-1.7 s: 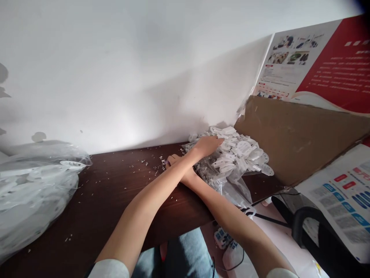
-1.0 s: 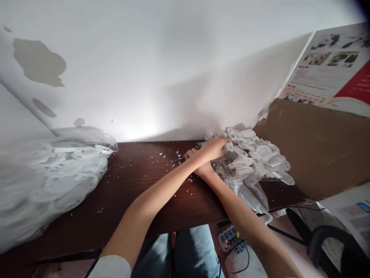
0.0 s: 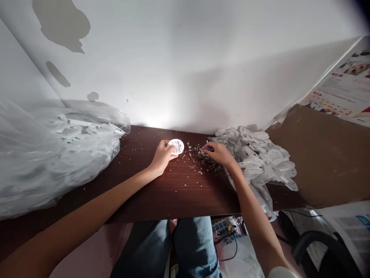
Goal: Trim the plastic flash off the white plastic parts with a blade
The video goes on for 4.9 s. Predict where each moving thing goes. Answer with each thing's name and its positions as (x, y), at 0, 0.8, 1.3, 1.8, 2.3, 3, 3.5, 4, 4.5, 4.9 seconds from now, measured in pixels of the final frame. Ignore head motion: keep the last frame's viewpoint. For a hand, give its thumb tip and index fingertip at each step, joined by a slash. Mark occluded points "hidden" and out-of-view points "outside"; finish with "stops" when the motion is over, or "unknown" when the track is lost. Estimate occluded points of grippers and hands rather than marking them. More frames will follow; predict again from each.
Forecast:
white oval slotted plastic part: (176, 147) (180, 148) (184, 152) (190, 156) (191, 156) (192, 159) (190, 162) (186, 161) (185, 160) (183, 160)
small purple-handled blade: (208, 148) (209, 150) (207, 146) (203, 145) (205, 143) (198, 152) (196, 152) stops
left hand: (176, 146)/(173, 144) (181, 149)/(181, 143) (185, 151)/(186, 147) (185, 152)/(191, 151) (187, 152)/(192, 151) (188, 152)/(192, 157) (185, 152)/(191, 160) (183, 150)/(190, 159) (182, 148)/(189, 157) (185, 149)/(184, 156)
right hand: (205, 151)/(204, 152) (204, 152)/(205, 152) (202, 150)/(201, 151) (199, 147)/(198, 148) (197, 147)/(195, 145) (191, 152)/(189, 152) (189, 157)/(189, 153) (189, 156)/(189, 156) (188, 152)/(188, 154) (189, 151)/(188, 153)

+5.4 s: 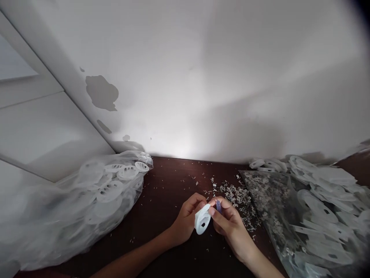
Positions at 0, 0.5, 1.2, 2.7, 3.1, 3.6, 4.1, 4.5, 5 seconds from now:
white oval slotted plastic part: (202, 219) (208, 214) (207, 214) (201, 198) (201, 200) (202, 202) (206, 202) (200, 192) (205, 195)
small purple-handled blade: (219, 206) (222, 204) (224, 207) hidden hidden hidden hidden hidden (229, 197)
thin metal pick tool: hidden hidden hidden (228, 207) (228, 208) (229, 209) (233, 211) (260, 190) hidden
left hand: (206, 204)/(205, 211) (202, 207)/(212, 207) (194, 197)/(212, 207) (194, 189)/(203, 193) (195, 191)/(204, 193) (198, 193)/(205, 196) (199, 193)/(208, 196) (194, 185)/(201, 184) (198, 191)/(205, 190)
right hand: (211, 208)/(210, 208) (215, 205)/(213, 204) (215, 210)/(216, 206) (225, 204)/(221, 206) (224, 205)/(220, 208) (225, 207)/(221, 213) (229, 209)/(223, 216) (259, 190)/(251, 181) (228, 195)/(222, 188)

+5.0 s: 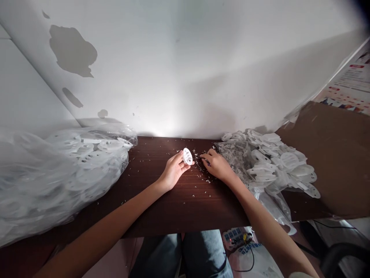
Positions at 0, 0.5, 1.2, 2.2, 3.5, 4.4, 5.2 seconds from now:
small purple-handled blade: (206, 161) (213, 157) (208, 159) (198, 165) stops
left hand: (183, 151)/(187, 153) (189, 156)/(187, 154) (190, 157)/(192, 153) (191, 161)/(186, 153) stops
right hand: (205, 159)/(201, 156) (206, 155)/(204, 157) (200, 158)/(201, 153) (194, 166)/(194, 162) (195, 168)/(192, 154) (194, 169)/(192, 157) (195, 168)/(195, 152)

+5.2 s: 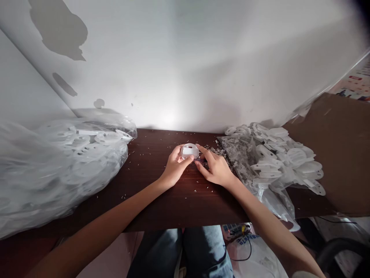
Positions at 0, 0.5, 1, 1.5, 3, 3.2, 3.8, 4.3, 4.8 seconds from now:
white oval slotted plastic part: (190, 151) (190, 151) (189, 151) (186, 148) (187, 152) (186, 150) (180, 147) (179, 144) (184, 150)
small purple-handled blade: (201, 158) (204, 156) (201, 158) (202, 156) (195, 157) (194, 155) (221, 143) (219, 145) (205, 144)
left hand: (195, 156)/(191, 147) (195, 156)/(191, 147) (194, 157)/(190, 148) (192, 153)/(187, 144) (191, 157)/(189, 149) (191, 156)/(187, 147) (188, 151)/(179, 144) (186, 150)/(179, 140) (182, 154)/(187, 150)
right hand: (197, 163)/(197, 146) (202, 158)/(200, 154) (198, 162)/(199, 160) (200, 158)/(197, 154) (196, 162)/(196, 163) (196, 159)/(196, 159) (216, 142)/(216, 139) (215, 145)/(214, 146) (201, 146)/(203, 147)

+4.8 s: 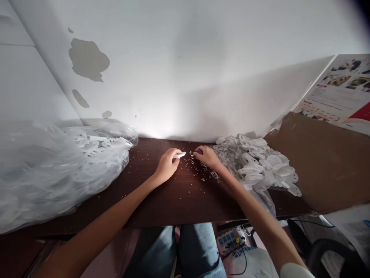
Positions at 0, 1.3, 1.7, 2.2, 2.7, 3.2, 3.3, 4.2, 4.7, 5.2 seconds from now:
white oval slotted plastic part: (180, 155) (185, 160) (186, 161) (186, 162) (188, 162) (188, 163) (187, 164) (177, 153) (178, 154) (180, 158)
small purple-handled blade: (199, 151) (195, 153) (195, 156) (195, 156) (196, 155) (195, 156) (194, 156) (191, 157) stops
left hand: (178, 159)/(183, 155) (181, 164)/(183, 158) (180, 165)/(184, 159) (180, 163)/(185, 160) (180, 163)/(185, 160) (181, 163)/(187, 160) (183, 165)/(188, 159) (184, 155)/(182, 153) stops
right hand: (195, 152)/(197, 154) (187, 157)/(187, 156) (188, 158)/(187, 159) (188, 159)/(188, 160) (189, 156)/(192, 158) (190, 158)/(190, 159) (189, 160)/(190, 160) (188, 157)/(186, 157) stops

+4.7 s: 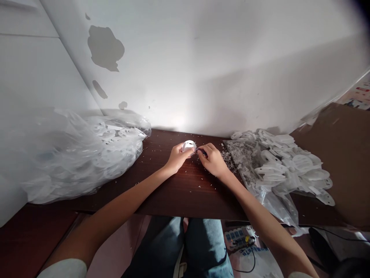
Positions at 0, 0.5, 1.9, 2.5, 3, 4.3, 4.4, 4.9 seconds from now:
white oval slotted plastic part: (190, 147) (191, 150) (189, 147) (188, 148) (190, 146) (193, 149) (195, 152) (195, 153)
small purple-handled blade: (202, 151) (203, 150) (203, 151) (197, 153) (210, 145) (218, 149) stops
left hand: (196, 149)/(194, 147) (196, 150)/(195, 148) (195, 147)/(193, 146) (194, 150)/(190, 155) (196, 146)/(194, 145) (196, 153)/(196, 148) (195, 156)/(198, 152) (189, 156)/(194, 157)
right hand: (199, 152)/(197, 152) (198, 150)/(198, 151) (200, 150)/(198, 151) (198, 154)/(198, 154) (208, 143)/(206, 142) (215, 151)/(216, 153) (216, 149)/(217, 151) (218, 151)/(217, 149)

